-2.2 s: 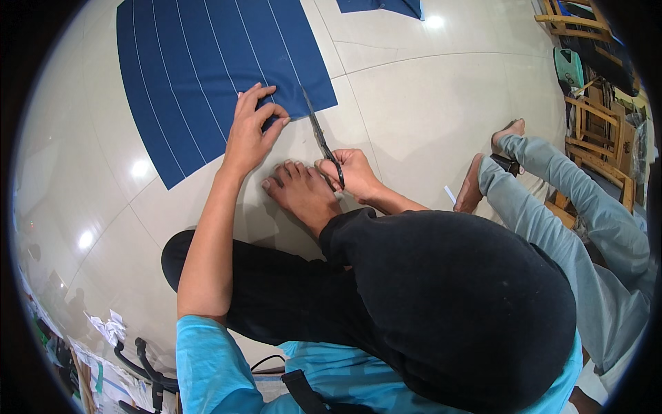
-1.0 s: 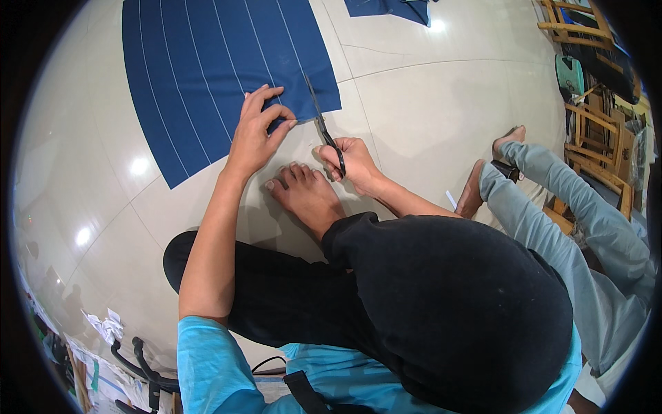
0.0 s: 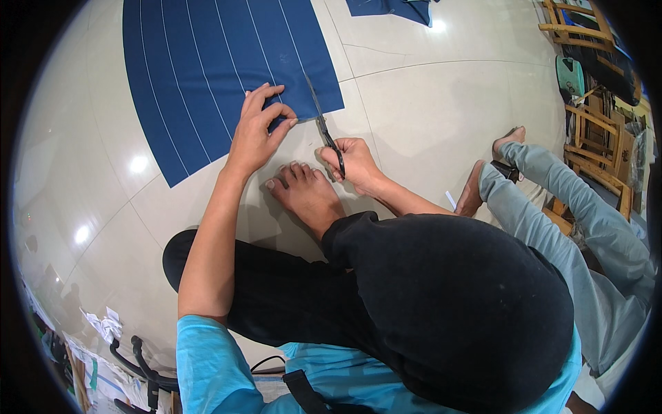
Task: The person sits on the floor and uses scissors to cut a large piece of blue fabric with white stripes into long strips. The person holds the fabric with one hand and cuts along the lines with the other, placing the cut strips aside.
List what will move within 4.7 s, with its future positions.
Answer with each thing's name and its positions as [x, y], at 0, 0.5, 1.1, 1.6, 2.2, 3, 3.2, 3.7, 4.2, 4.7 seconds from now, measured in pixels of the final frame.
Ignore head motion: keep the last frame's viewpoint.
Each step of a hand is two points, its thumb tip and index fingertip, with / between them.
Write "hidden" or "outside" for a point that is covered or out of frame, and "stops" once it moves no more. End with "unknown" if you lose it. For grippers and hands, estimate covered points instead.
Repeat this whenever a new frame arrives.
black-handled scissors: [323, 125] [323, 123] [322, 116] [323, 117] [323, 118] [321, 109] [320, 106] [320, 107] [317, 96] [317, 95]
right hand: [319, 152]/[328, 161] [317, 146]/[327, 158] [316, 140]/[325, 150] stops

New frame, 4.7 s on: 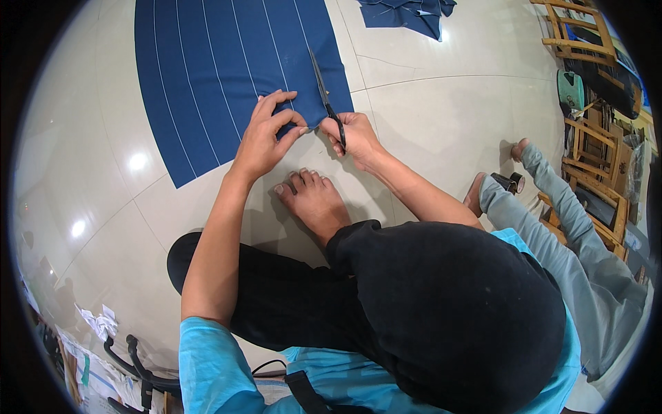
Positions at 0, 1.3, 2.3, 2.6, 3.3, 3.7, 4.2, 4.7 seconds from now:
black-handled scissors: [328, 103] [326, 97] [323, 91] [324, 91] [322, 82] [321, 82] [321, 82] [319, 74]
right hand: [320, 123]/[328, 134] [319, 116]/[328, 126] [316, 111]/[325, 121] [317, 112]/[326, 122] [315, 101]/[324, 112] [315, 101]/[324, 112] [314, 102]/[324, 112] [313, 94]/[321, 103]

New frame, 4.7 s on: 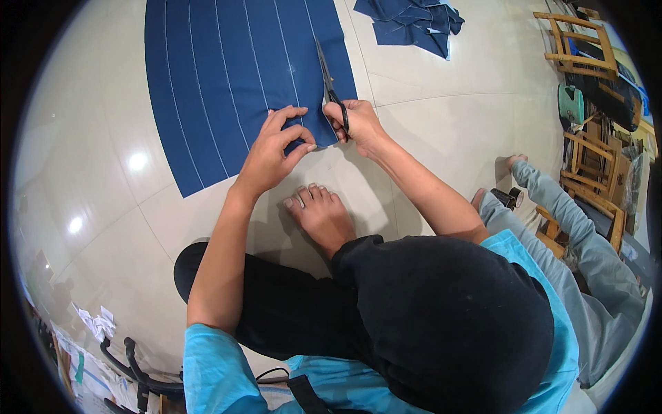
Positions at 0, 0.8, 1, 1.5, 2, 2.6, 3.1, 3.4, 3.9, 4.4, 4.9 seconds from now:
black-handled scissors: [330, 89] [329, 86] [328, 86] [325, 76] [324, 76] [324, 73] [322, 64] [322, 64] [320, 62] [320, 53] [323, 55]
right hand: [323, 109]/[331, 118] [322, 108]/[331, 116] [322, 109]/[332, 117] [319, 96]/[329, 105] [318, 96]/[326, 105] [317, 94]/[327, 103] [313, 84]/[324, 94] [312, 85]/[322, 94] [311, 82]/[321, 91] [310, 72]/[319, 82] [310, 76]/[319, 84]

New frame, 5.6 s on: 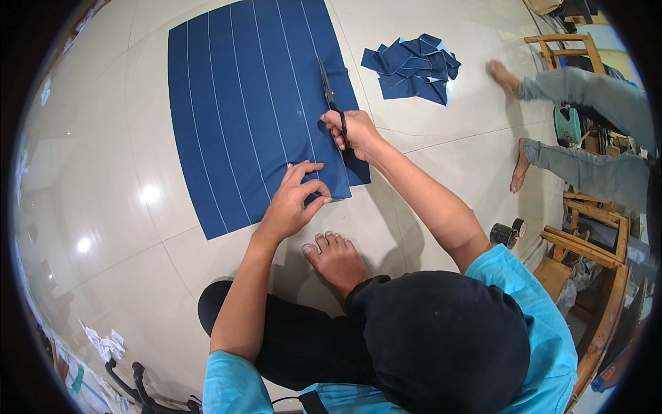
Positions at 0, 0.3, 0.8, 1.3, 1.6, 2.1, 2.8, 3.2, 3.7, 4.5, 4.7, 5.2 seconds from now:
black-handled scissors: [330, 100] [330, 100] [330, 102] [329, 93] [327, 91] [327, 91] [326, 83] [325, 83] [324, 83] [322, 75] [323, 76] [321, 70]
right hand: [322, 117]/[331, 126] [322, 119]/[331, 126] [321, 120]/[331, 128] [318, 108]/[327, 117] [318, 107]/[326, 117] [319, 109]/[327, 117] [315, 99]/[324, 108] [315, 99]/[324, 107] [314, 100]/[323, 107] [312, 89]/[322, 99] [312, 91]/[322, 98] [312, 85]/[321, 95]

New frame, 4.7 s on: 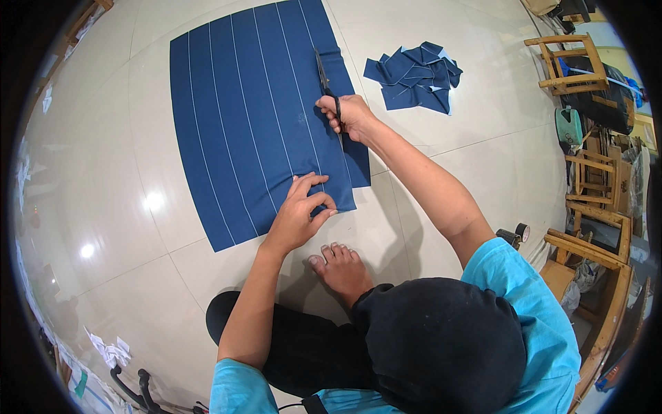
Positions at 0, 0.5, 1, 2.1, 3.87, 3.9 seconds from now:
black-handled scissors: [327, 88] [325, 81] [324, 77] [322, 71] [319, 60] [319, 61]
right hand: [316, 103]/[325, 110] [315, 97]/[324, 106] [315, 94]/[324, 101] [312, 85]/[322, 95] [310, 74]/[320, 82] [310, 75]/[319, 82]

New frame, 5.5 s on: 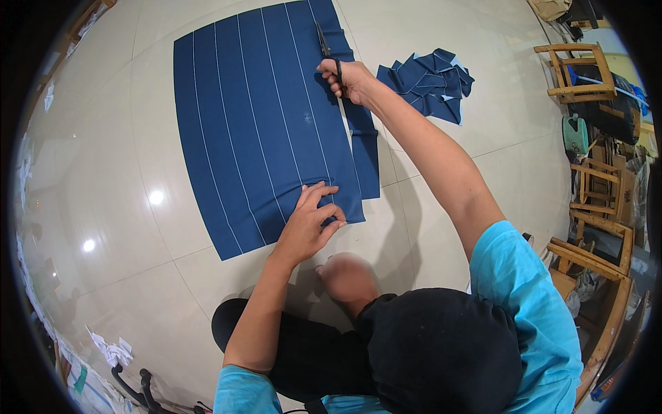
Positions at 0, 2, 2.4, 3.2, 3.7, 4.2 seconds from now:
black-handled scissors: [326, 55] [325, 46] [325, 48] [321, 39] stops
right hand: [315, 67]/[325, 75] [313, 59]/[322, 66] [313, 62]/[324, 67] [310, 51]/[320, 58] stops

